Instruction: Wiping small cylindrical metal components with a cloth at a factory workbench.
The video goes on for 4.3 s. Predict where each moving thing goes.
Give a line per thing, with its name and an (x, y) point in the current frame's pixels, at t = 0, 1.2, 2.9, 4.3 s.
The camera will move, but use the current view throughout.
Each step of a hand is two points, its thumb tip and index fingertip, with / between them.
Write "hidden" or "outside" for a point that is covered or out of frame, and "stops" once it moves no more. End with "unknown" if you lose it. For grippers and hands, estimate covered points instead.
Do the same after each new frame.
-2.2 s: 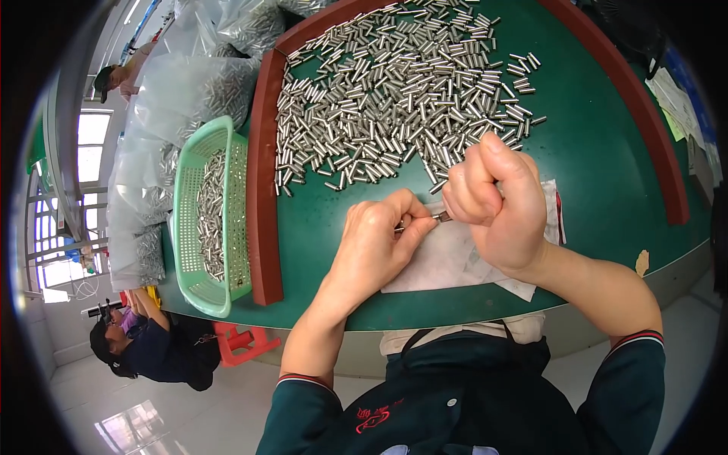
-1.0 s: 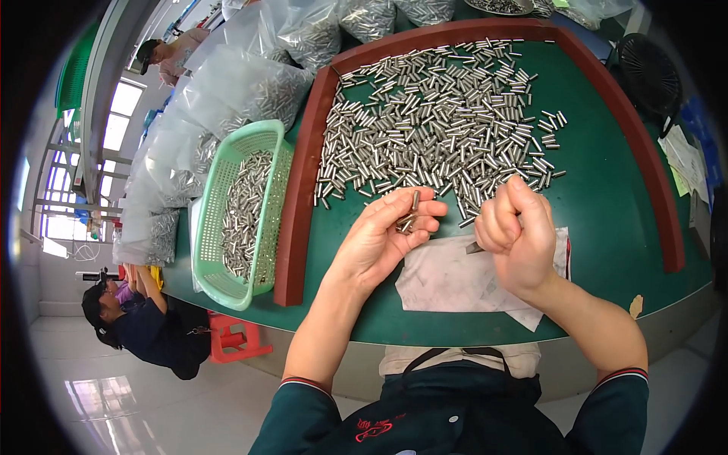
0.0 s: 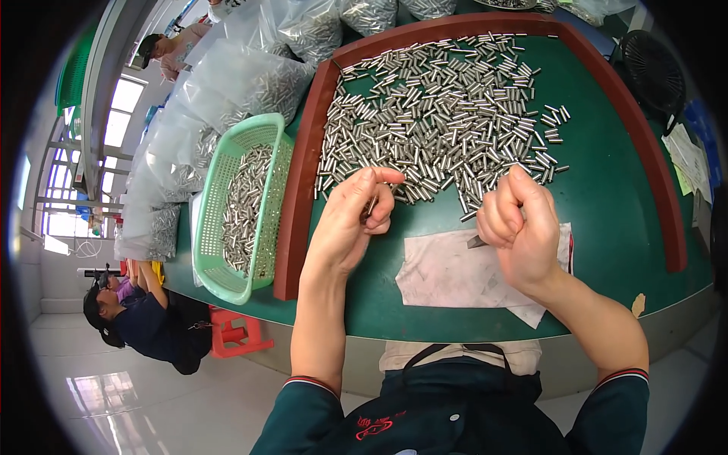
first handful of steel pins: (370, 207) (378, 207) (399, 219) (401, 215)
left hand: (366, 169)/(399, 180) (405, 197)/(399, 198) (400, 186)/(422, 191) (409, 201)/(416, 194)

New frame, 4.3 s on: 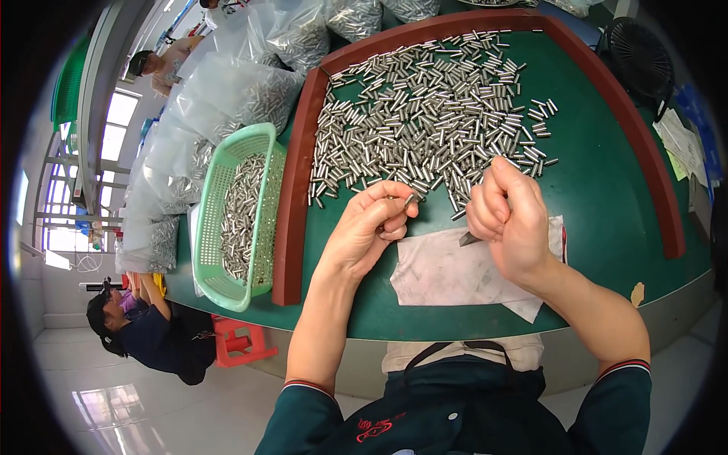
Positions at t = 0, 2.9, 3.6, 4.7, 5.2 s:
first handful of steel pins: (392, 216) (386, 216) (387, 212) (444, 240) (444, 240)
left hand: (400, 202)/(406, 195) (375, 176)/(389, 200) (413, 203)/(404, 204) (439, 232)/(434, 231) (437, 244)/(429, 239)

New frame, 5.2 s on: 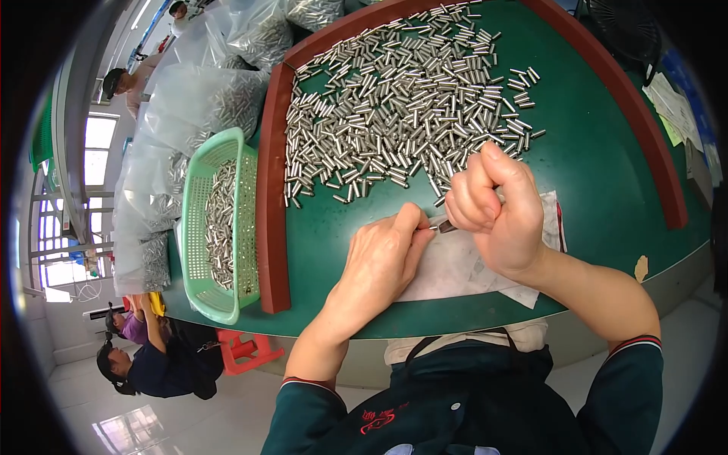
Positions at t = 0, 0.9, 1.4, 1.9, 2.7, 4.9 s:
first handful of steel pins: (430, 227) (433, 227) (426, 228) (402, 209) hidden (400, 195)
left hand: (423, 233)/(413, 229) (426, 231)/(410, 234) (428, 230)/(414, 228) (395, 202)/(402, 201) (405, 185)/(384, 190) (404, 198)/(396, 190)
right hand: (481, 147)/(498, 207) (481, 146)/(489, 213) (457, 163)/(469, 219) (475, 142)/(492, 205) (477, 134)/(493, 192) (476, 131)/(493, 190)

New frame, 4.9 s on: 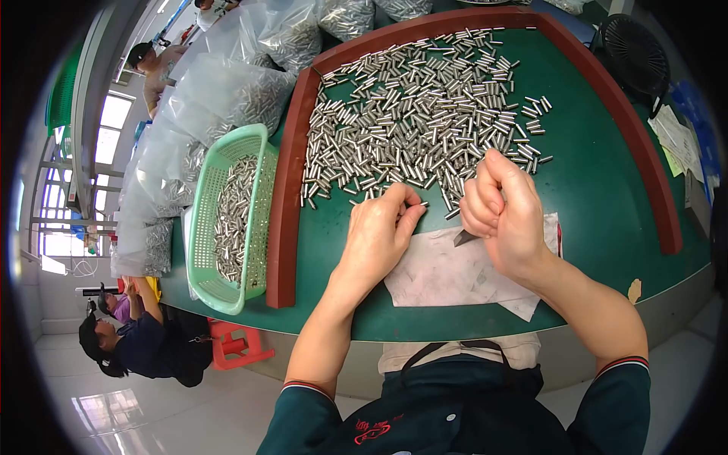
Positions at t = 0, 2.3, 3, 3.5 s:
left hand: (418, 209)/(411, 201) (211, 212)/(200, 208) (392, 203)/(394, 197) (407, 210)/(412, 191)

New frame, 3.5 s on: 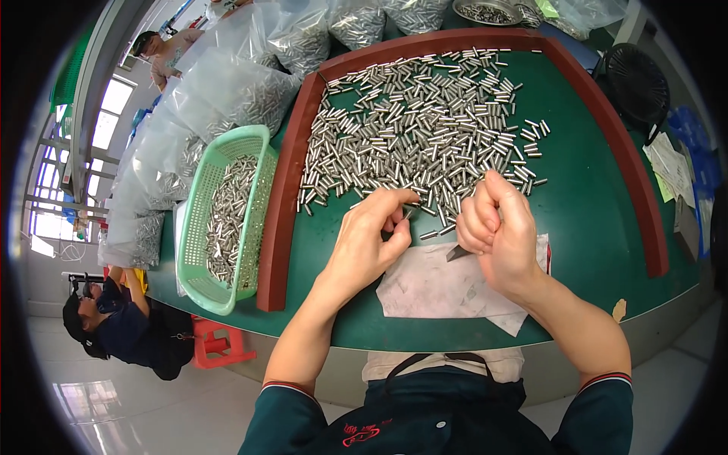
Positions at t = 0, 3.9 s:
second handful of steel pins: (406, 216) (397, 204)
left hand: (401, 223)/(408, 205) (391, 194)/(405, 201)

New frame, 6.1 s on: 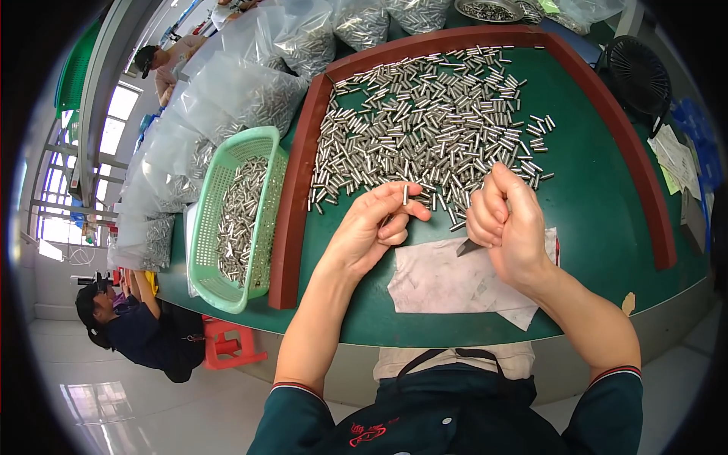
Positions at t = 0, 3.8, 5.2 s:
second handful of steel pins: (398, 205) (408, 204) (431, 254)
left hand: (399, 195)/(414, 193) (407, 200)/(412, 193) (435, 257)/(427, 254)

